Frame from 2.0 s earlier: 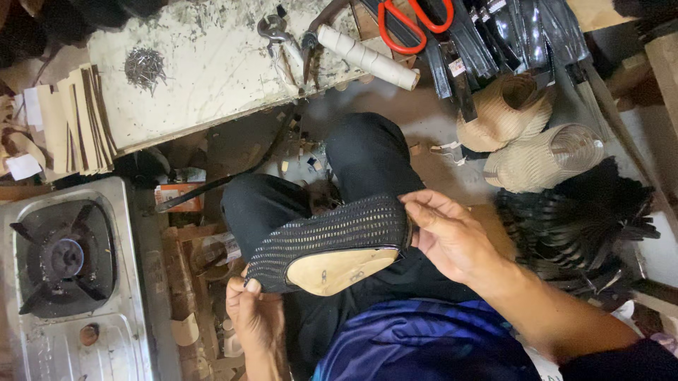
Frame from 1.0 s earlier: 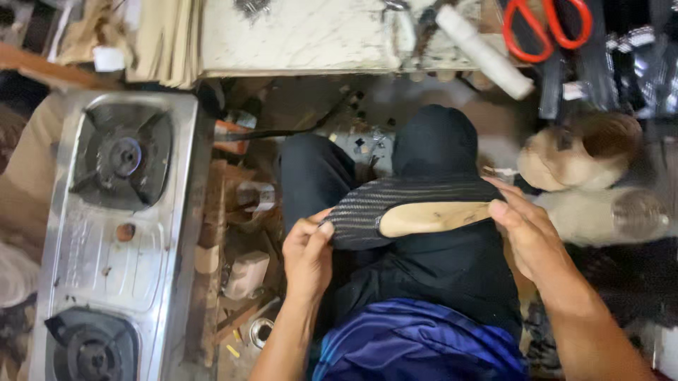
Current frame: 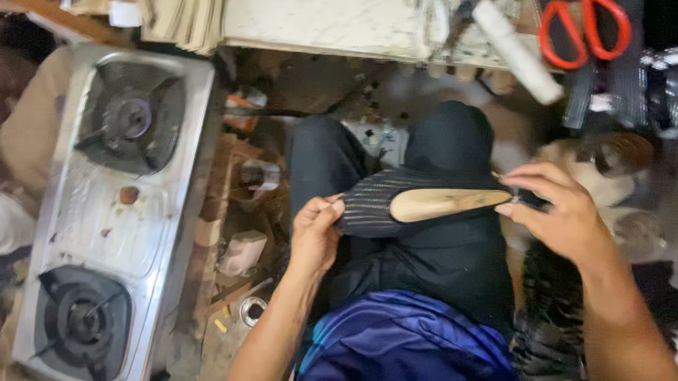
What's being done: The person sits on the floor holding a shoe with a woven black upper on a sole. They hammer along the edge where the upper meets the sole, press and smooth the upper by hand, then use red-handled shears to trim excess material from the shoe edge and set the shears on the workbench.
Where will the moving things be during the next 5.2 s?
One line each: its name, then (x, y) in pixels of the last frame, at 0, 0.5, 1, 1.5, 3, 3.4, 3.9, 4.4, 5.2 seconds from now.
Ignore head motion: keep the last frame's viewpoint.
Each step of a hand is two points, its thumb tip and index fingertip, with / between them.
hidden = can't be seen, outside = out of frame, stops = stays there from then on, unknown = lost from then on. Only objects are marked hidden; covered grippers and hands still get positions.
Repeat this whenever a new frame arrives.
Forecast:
black woven shoe on wooden last: (422, 203) (425, 208) (384, 223) (356, 228) (385, 276) (386, 275) (381, 265) (374, 266) (369, 254)
white-handled metal pincers: (432, 26) (432, 26) (432, 26) (432, 26) (452, 264) (445, 256) (436, 251) (410, 254) (392, 257)
left hand: (336, 206)/(331, 215) (353, 228)/(353, 236) (367, 242)/(370, 183) (342, 200)/(353, 189) (387, 269)/(395, 234) (391, 259)/(399, 223) (391, 249)/(401, 214) (382, 225)/(383, 218) (353, 237)/(361, 196)
right hand: (504, 215)/(506, 185) (394, 241)/(389, 223) (395, 241)/(399, 198) (387, 92)/(401, 70) (440, 290)/(441, 303) (422, 277)/(445, 292) (417, 273)/(427, 273) (407, 274)/(423, 280) (394, 266)/(410, 265)

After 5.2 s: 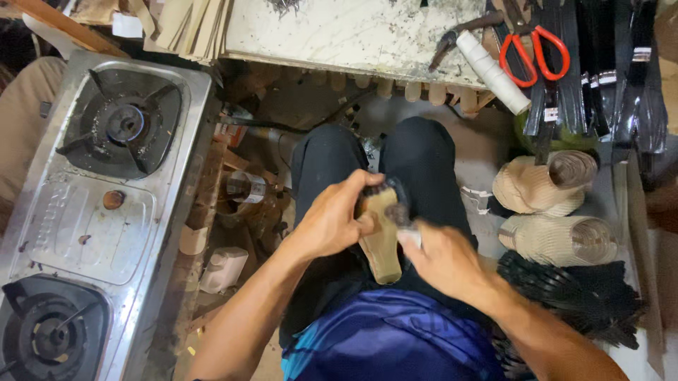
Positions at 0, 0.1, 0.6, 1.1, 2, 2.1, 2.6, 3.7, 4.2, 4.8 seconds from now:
black woven shoe on wooden last: (381, 231) (374, 226) (368, 200) (367, 207) (364, 268) (370, 274) (384, 274) (388, 269) (350, 203) (391, 175)
white-handled metal pincers: (407, 228) (409, 265) (442, 284) (442, 284) (442, 284) (442, 284) (442, 284) (442, 284) (442, 284) (426, 268)
left hand: (366, 215)/(372, 177) (367, 215)/(368, 178) (306, 194)/(285, 145) (317, 198)/(324, 180) (342, 259)/(339, 211) (346, 268)/(347, 213) (357, 269)/(362, 212) (347, 235)/(414, 233) (304, 186)/(370, 177) (418, 192)/(404, 167)
right hand: (404, 242)/(418, 242) (410, 272)/(428, 276) (458, 218)/(433, 209) (412, 239)/(430, 218) (418, 354)/(415, 326) (427, 322)/(421, 295) (418, 245)/(413, 242) (430, 238)/(426, 236) (429, 261)/(430, 251) (432, 297)/(424, 266)

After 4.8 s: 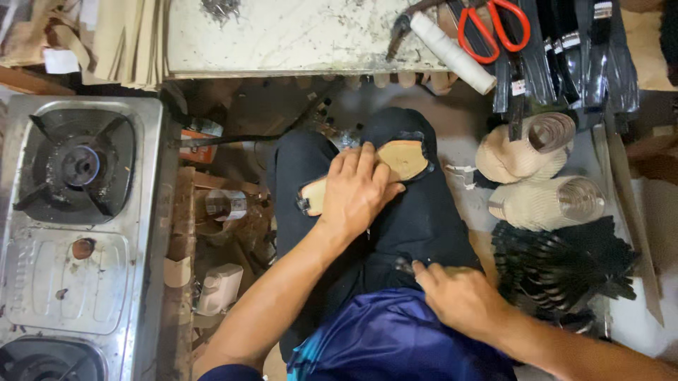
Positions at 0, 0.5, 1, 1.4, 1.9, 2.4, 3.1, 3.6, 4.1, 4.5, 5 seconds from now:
black woven shoe on wooden last: (366, 177) (362, 183) (351, 190) (351, 177) (360, 185) (362, 188) (366, 181) (371, 176) (370, 175) (371, 175) (355, 180)
white-handled metal pincers: (413, 270) (417, 186) (397, 171) (378, 171) (418, 180) (419, 164) (435, 166) (458, 156) (449, 156) (439, 166) (455, 194)
left hand: (396, 190)/(377, 167) (396, 195)/(381, 172) (389, 195)/(375, 179) (382, 184)/(373, 171) (388, 197)/(382, 181) (391, 198)/(383, 181) (394, 194)/(390, 180) (398, 192)/(390, 175) (399, 191)/(389, 177) (398, 190)/(388, 175) (430, 160)/(415, 140)
right hand: (428, 292)/(415, 262) (425, 194)/(418, 184) (415, 170)/(424, 181) (404, 176)/(406, 166) (425, 194)/(425, 183) (429, 177)/(439, 180) (435, 185)/(446, 179) (455, 155)/(450, 172) (425, 167)/(431, 197) (423, 170)/(426, 186) (442, 195)/(430, 201)

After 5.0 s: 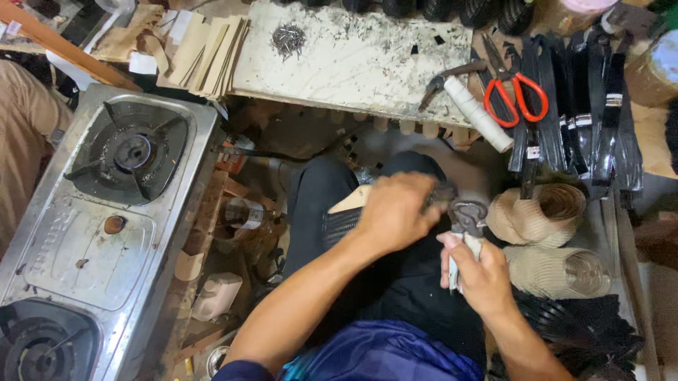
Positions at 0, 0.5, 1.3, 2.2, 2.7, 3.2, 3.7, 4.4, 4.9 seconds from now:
black woven shoe on wooden last: (373, 212) (370, 199) (372, 200) (381, 203) (382, 198) (383, 199) (380, 194) stops
white-handled metal pincers: (464, 237) (365, 256) (361, 258) (377, 260) (371, 245) (385, 256) (380, 242) (385, 242) (405, 247)
left hand: (444, 205)/(432, 186) (330, 232)/(324, 208) (336, 247)/(331, 226) (351, 251)/(354, 223) (351, 235)/(352, 210) (355, 242)/(357, 213) (347, 232)/(351, 204) (357, 225)/(356, 198) (349, 224)/(351, 192)
right hand: (450, 240)/(438, 245) (362, 266)/(355, 266) (364, 266)/(361, 240) (380, 276)/(372, 249) (386, 263)/(384, 243) (383, 261)/(376, 249) (380, 249)/(377, 227) (388, 257)/(388, 246) (383, 241)/(382, 233)

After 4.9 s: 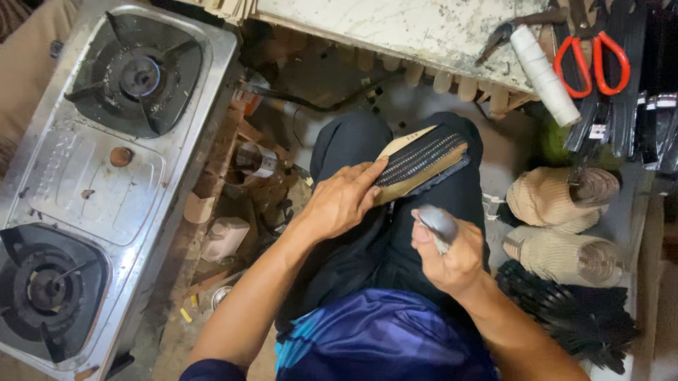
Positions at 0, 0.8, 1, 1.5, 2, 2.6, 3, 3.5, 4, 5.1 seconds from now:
black woven shoe on wooden last: (413, 164) (418, 212) (419, 224) (393, 185) (396, 213) (424, 225) stops
white-handled metal pincers: (436, 228) (506, 196) (499, 211) (451, 268) (462, 222) (456, 205) (450, 203) (467, 215) (460, 197) (458, 205)
left hand: (375, 193)/(382, 158) (359, 228)/(372, 193) (354, 204)/(350, 155) (341, 182)/(359, 165) (409, 206)/(401, 153) (441, 210)/(436, 155) (434, 208)/(435, 154) (436, 198)/(435, 160) (444, 201)/(437, 160) (436, 192)/(440, 159)
right hand: (414, 218)/(413, 209) (506, 184)/(485, 183) (469, 224)/(470, 204) (437, 246)/(450, 230) (452, 236)/(447, 227) (484, 228)/(468, 198) (469, 227)/(458, 186) (457, 232)/(454, 221) (488, 225)/(472, 187) (469, 229)/(465, 191)

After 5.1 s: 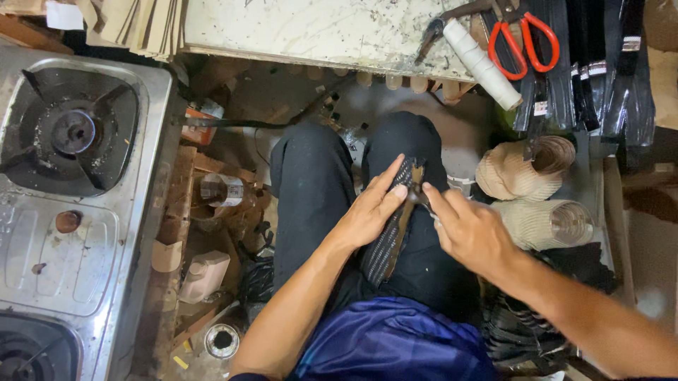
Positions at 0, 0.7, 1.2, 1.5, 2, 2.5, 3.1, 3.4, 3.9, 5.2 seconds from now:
black woven shoe on wooden last: (393, 222) (402, 226) (400, 226) (408, 230) (399, 229) (397, 227) (404, 239) (390, 234) (397, 240) (416, 248)
white-handled metal pincers: (424, 201) (430, 192) (449, 207) (444, 195) (446, 208) (433, 205) (447, 191) (449, 200) (450, 222) (468, 262)
left hand: (401, 192)/(399, 158) (415, 202)/(403, 161) (417, 194)/(412, 159) (425, 202)/(413, 163) (418, 191)/(414, 159) (414, 186)/(413, 153) (411, 199)/(419, 169) (382, 194)/(393, 168) (390, 214)/(401, 174) (415, 268)/(418, 211)
right hand: (440, 222)/(427, 187) (465, 216)/(438, 180) (447, 221)/(439, 199) (468, 221)/(452, 185) (443, 221)/(441, 195) (436, 222)/(438, 184) (433, 198)/(441, 167) (437, 212)/(437, 187) (434, 231)/(439, 204) (463, 274)/(449, 272)

